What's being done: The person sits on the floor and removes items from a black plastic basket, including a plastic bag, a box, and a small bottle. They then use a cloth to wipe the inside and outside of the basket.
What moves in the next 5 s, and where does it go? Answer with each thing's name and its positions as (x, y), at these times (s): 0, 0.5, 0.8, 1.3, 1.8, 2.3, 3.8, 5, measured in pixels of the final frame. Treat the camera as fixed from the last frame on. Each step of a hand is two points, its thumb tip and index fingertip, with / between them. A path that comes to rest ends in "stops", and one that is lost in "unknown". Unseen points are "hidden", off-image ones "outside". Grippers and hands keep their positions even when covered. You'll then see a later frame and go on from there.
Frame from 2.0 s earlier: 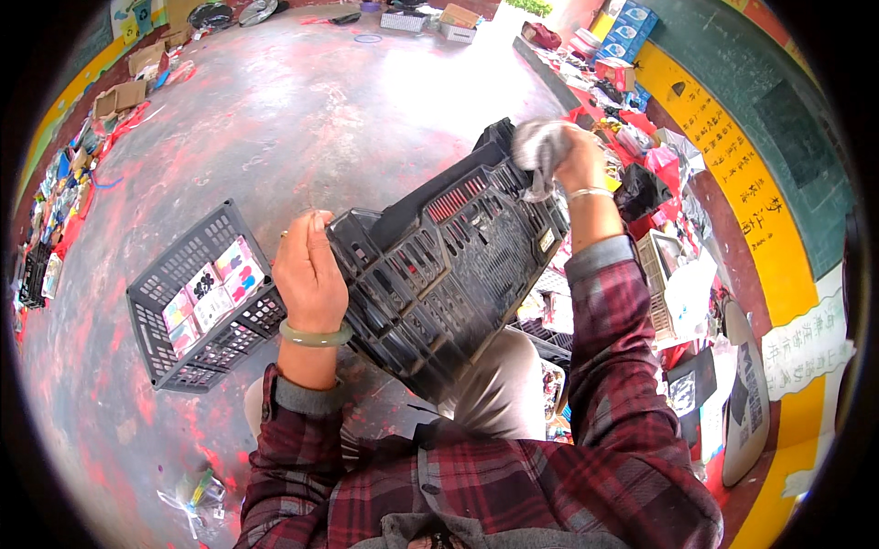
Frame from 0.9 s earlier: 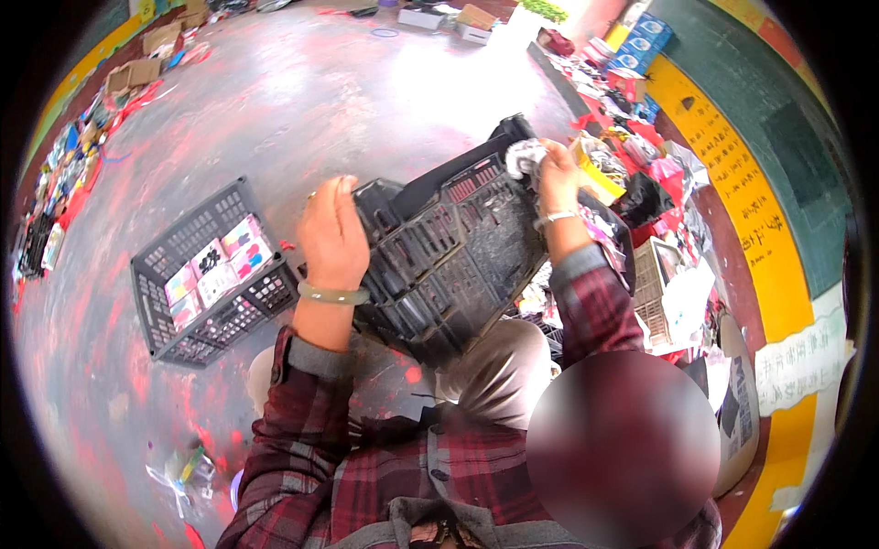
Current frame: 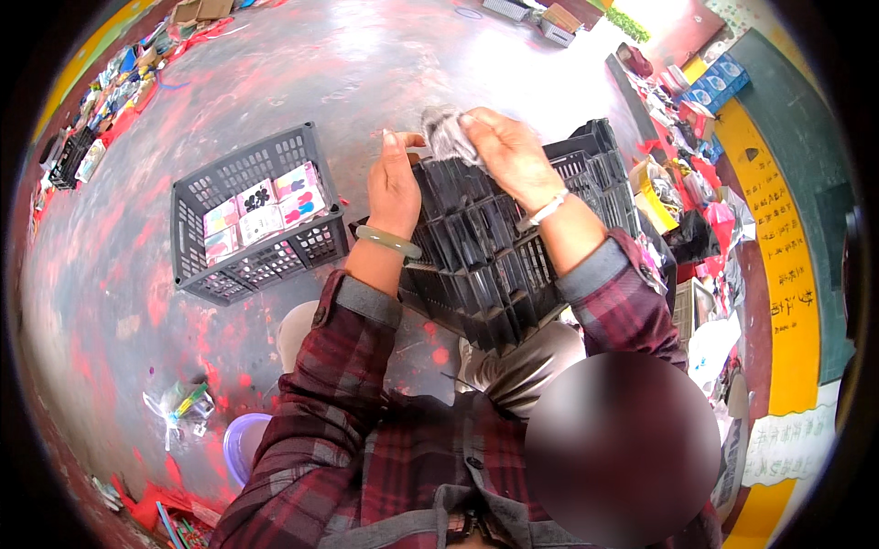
black plastic crate: (501, 240) (496, 248) (504, 238) (498, 224) (503, 223) (528, 219) (521, 217) (519, 225)
light grey cloth: (449, 137) (438, 172) (449, 148) (506, 231) (496, 186) (494, 182) (525, 198) (504, 175)
left hand: (383, 134)/(420, 140) (395, 138)/(425, 145) (385, 123)/(416, 135) (378, 119)/(403, 128) (386, 121)/(414, 138) (415, 110)/(422, 116) (419, 121)/(422, 126) (428, 126)/(431, 132)
right hand: (463, 127)/(458, 130) (447, 172)/(438, 164) (456, 153)/(441, 136) (507, 307)/(485, 264) (449, 205)/(450, 150) (472, 220)/(464, 175) (515, 204)/(520, 155) (524, 178)/(518, 156)

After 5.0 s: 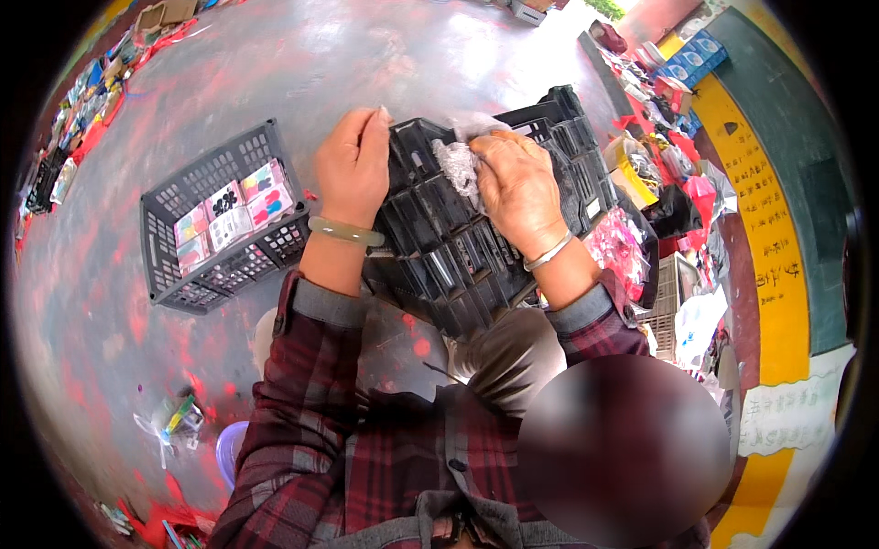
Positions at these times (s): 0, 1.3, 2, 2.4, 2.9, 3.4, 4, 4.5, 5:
black plastic crate: (483, 213) (471, 215) (470, 216) (467, 217) (471, 220) (467, 218) (463, 226) (468, 224) (468, 204)
light grey cloth: (464, 161) (473, 144) (496, 198) (464, 227) (478, 248) (495, 213) (470, 232) (464, 262) (597, 162)
left hand: (378, 115)/(383, 120) (376, 114)/(383, 123) (377, 113)/(384, 119) (376, 111)/(383, 116) (380, 113)/(386, 117) (379, 114)/(384, 117) (379, 116)/(382, 121) (380, 117)/(385, 121) (358, 103)/(366, 108)
right hand: (486, 162)/(478, 139) (473, 197)/(464, 169) (495, 201)/(488, 194) (434, 192)/(443, 186) (456, 224)/(467, 216) (471, 185)/(494, 188) (435, 193)/(435, 191) (451, 233)/(447, 230) (647, 136)/(631, 125)

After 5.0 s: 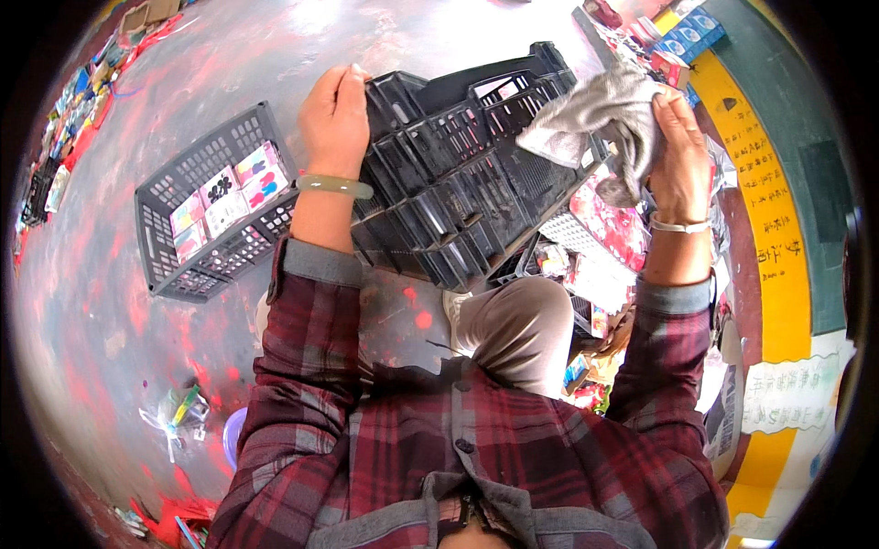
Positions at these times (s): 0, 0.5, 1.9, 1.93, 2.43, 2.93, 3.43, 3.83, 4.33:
black plastic crate: (471, 167) (463, 151) (472, 154) (471, 155) (472, 157) (466, 161) (469, 156) (457, 156) (461, 161)
light grey cloth: (602, 124) (474, 115) (461, 162) (457, 161) (450, 161) (486, 198) (483, 189) (415, 183) (463, 216)
left hand: (355, 70)/(363, 76) (332, 62)/(347, 71) (342, 63)/(354, 73) stops
right hand: (652, 98)/(636, 88) (484, 150)/(484, 117) (477, 185)/(463, 169) (475, 189)/(459, 175) (470, 186)/(450, 171) (496, 241)/(472, 221) (506, 218)/(481, 193) (421, 216)/(423, 197) (485, 221)/(462, 210)

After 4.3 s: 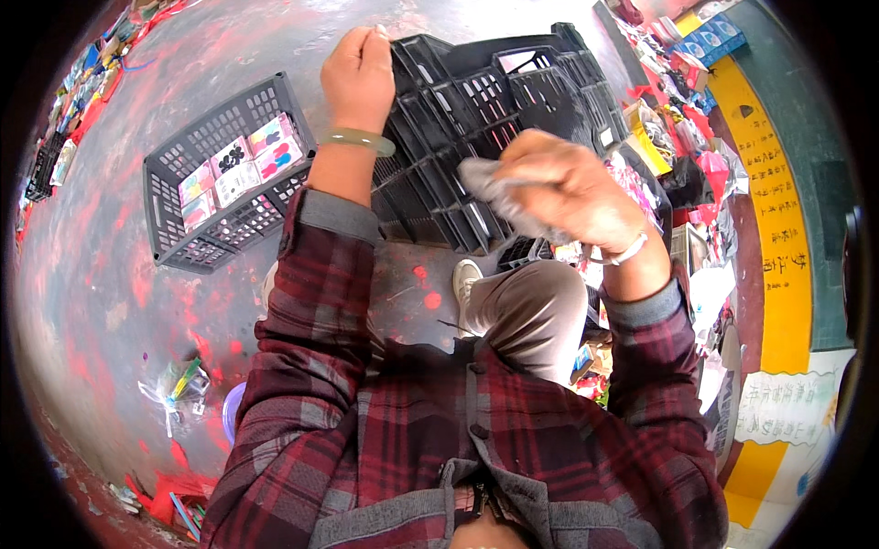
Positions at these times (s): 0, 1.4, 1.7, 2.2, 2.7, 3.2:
black plastic crate: (492, 137) (488, 123) (482, 120) (480, 118) (491, 116) (486, 111)
light grey cloth: (497, 189) (478, 198) (626, 115) (567, 109) (550, 118) (553, 104)
left hand: (381, 32)/(383, 40) (363, 29)/(370, 34) (362, 27)/(373, 36) (357, 28)/(369, 39) stops
right hand: (519, 196)/(497, 184) (498, 225)/(481, 207) (688, 114)/(664, 105) (615, 93)/(602, 82) (532, 158)/(535, 119) (543, 128)/(539, 108)

